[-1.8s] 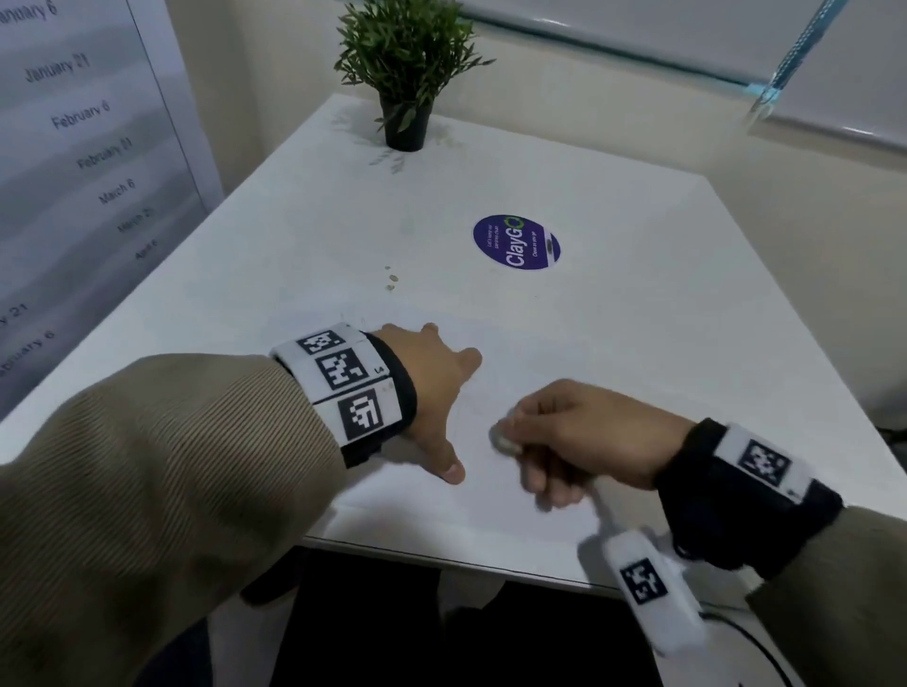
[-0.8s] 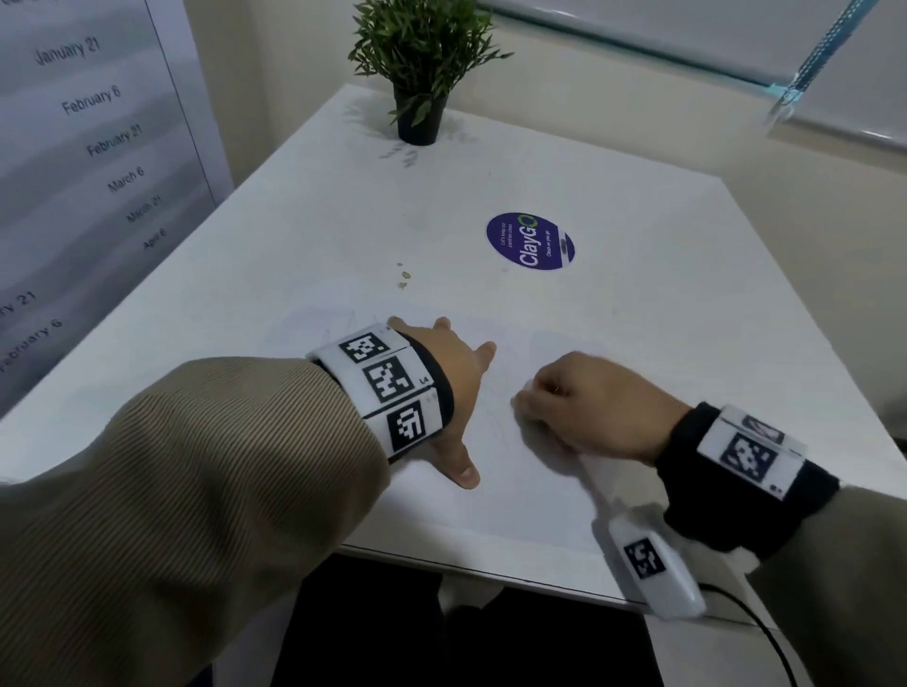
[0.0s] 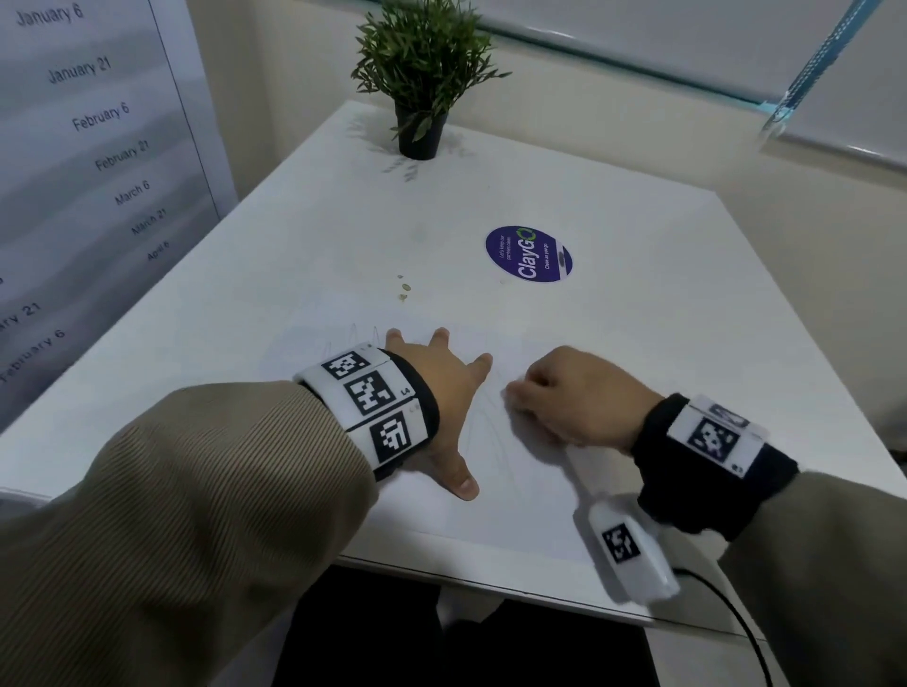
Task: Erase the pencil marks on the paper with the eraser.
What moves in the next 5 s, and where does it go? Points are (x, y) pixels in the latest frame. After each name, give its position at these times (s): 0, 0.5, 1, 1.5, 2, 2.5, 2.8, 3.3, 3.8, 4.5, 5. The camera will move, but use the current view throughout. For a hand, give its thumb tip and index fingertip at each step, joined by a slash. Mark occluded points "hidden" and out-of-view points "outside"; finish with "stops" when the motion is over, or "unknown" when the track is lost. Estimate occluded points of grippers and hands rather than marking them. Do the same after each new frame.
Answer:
small white eraser: (509, 395) (515, 373) (523, 365) (516, 356) (505, 350) (558, 340) (511, 347) (581, 314) (557, 428) (525, 471) (512, 482)
left hand: (469, 490)/(484, 350) (473, 489)/(485, 348) (473, 492)/(486, 350) (472, 490)/(484, 349) (471, 489)/(480, 345) (468, 494)/(473, 344) (441, 513)/(461, 342) (438, 515)/(457, 344) (445, 513)/(479, 353) stops
right hand: (514, 383)/(547, 419) (513, 366)/(541, 405) (521, 360)/(547, 396) (515, 354)/(537, 387) (505, 346)/(524, 381) (559, 336)/(570, 367) (508, 339)/(510, 361) (576, 314)/(576, 326) (552, 428)/(584, 479) (521, 474)/(566, 516) (510, 485)/(556, 523)

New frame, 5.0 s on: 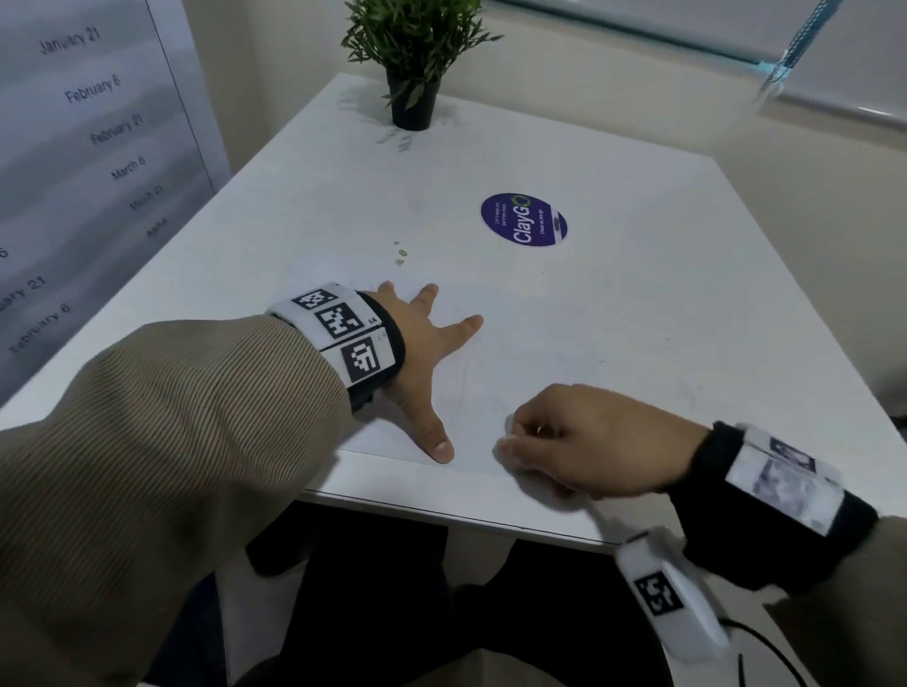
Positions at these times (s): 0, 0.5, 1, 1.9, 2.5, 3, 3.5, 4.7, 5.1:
small white eraser: (509, 431) (501, 430) (499, 407) (498, 398) (513, 372) (498, 367) (482, 382) (486, 339) (458, 362)
right hand: (507, 433)/(551, 467) (499, 435)/(546, 465) (494, 412)/(540, 444) (494, 401)/(539, 433) (503, 374)/(545, 407) (493, 367)/(531, 404) (479, 383)/(524, 415) (479, 337)/(518, 370) (461, 358)/(497, 391)

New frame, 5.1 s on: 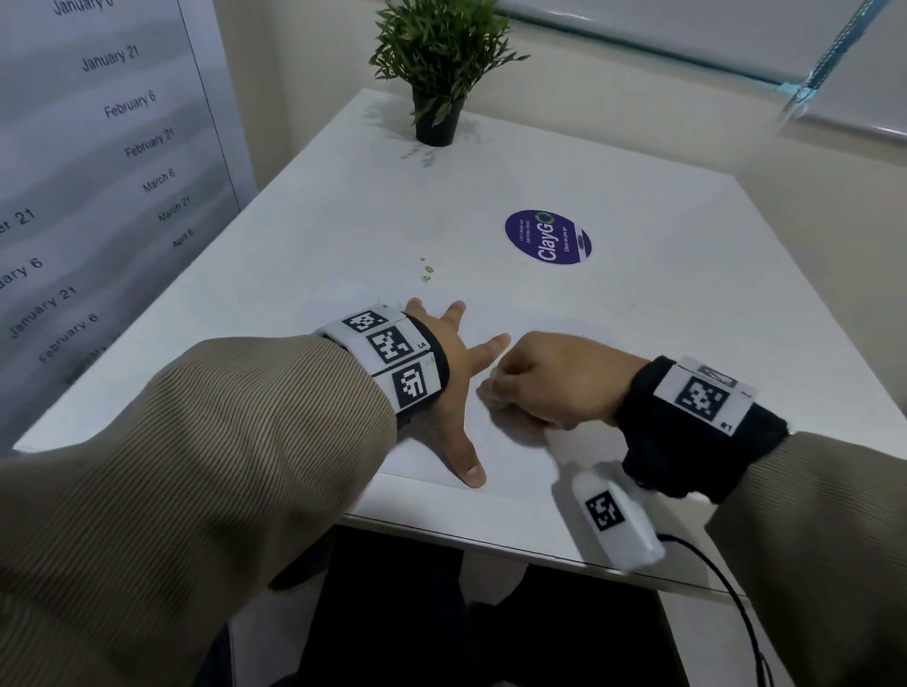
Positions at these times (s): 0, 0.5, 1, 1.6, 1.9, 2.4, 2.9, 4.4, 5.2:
small white eraser: (488, 382) (482, 412) (481, 423) (534, 373) (523, 355) (496, 365) (489, 366) (508, 337) (648, 292)
left hand: (479, 480)/(506, 328) (481, 478)/(506, 326) (481, 481)/(505, 328) (456, 458)/(447, 307) (458, 460)/(449, 308) (460, 463)/(472, 314) (459, 463)/(473, 312) (458, 464)/(473, 312) (414, 476)/(470, 317)
right hand: (490, 377)/(527, 413) (479, 410)/(521, 447) (475, 426)/(520, 460) (534, 364)/(560, 398) (522, 354)/(550, 390) (497, 360)/(532, 396) (491, 365)/(529, 400) (505, 330)/(543, 361) (647, 284)/(643, 301)

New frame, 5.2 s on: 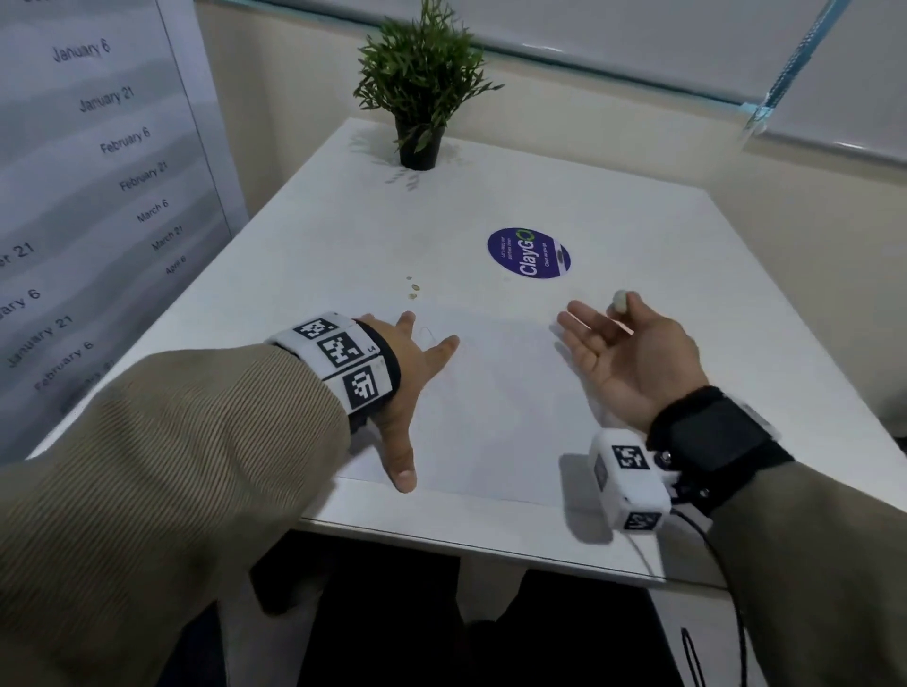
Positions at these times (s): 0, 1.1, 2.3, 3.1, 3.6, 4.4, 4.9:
small white eraser: (621, 302) (506, 326) (498, 345) (473, 347) (475, 345) (453, 351) (452, 340)
left hand: (405, 486)/(455, 331) (405, 485)/(444, 329) (405, 478)/(443, 329) (460, 432)/(440, 350) (461, 429)/(463, 312) stops
right hand: (620, 295)/(615, 311) (501, 323)/(501, 350) (495, 349)/(509, 375) (471, 353)/(496, 375) (474, 354)/(510, 377) (456, 349)/(492, 376) (457, 333)/(483, 362)

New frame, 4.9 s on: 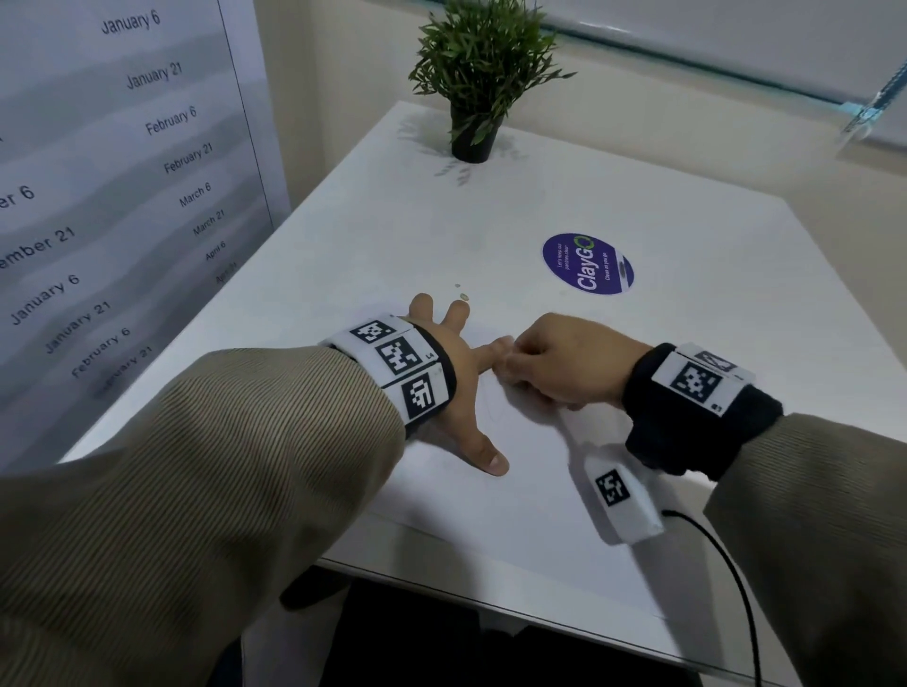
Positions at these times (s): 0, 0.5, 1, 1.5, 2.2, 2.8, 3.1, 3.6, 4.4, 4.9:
small white eraser: (503, 363) (495, 394) (495, 411) (469, 432) (635, 334) (527, 475) (526, 466) (515, 504) (518, 478) (511, 465)
left hand: (503, 466)/(515, 333) (504, 466)/(509, 329) (505, 467)/(505, 330) (407, 517)/(469, 341) (450, 538)/(463, 356) (491, 524)/(511, 376) stops
right hand: (509, 354)/(536, 391) (499, 387)/(537, 425) (499, 406)/(541, 447) (464, 416)/(474, 450) (632, 328)/(628, 349) (529, 482)/(576, 526) (525, 466)/(567, 506) (515, 500)/(562, 541) (517, 478)/(556, 518) (511, 458)/(546, 497)

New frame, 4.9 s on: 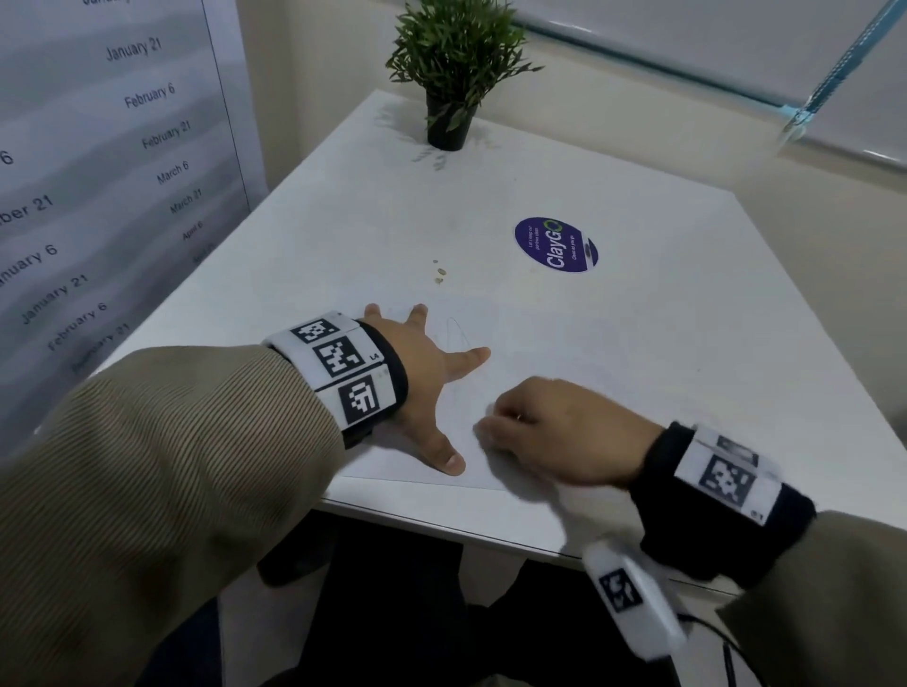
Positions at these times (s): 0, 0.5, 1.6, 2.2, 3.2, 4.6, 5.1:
small white eraser: (488, 416) (481, 401) (493, 362) (488, 355) (481, 340) (467, 320) (481, 296)
left hand: (470, 466)/(490, 336) (469, 461)/(490, 337) (464, 463)/(487, 340) (462, 464)/(444, 313) (463, 463)/(444, 315) (465, 463)/(436, 312) (464, 464)/(434, 313)
right hand: (488, 410)/(519, 444) (480, 398)/(515, 431) (486, 363)/(523, 394) (482, 355)/(520, 384) (476, 339)/(510, 369) (467, 312)/(499, 342) (487, 286)/(511, 317)

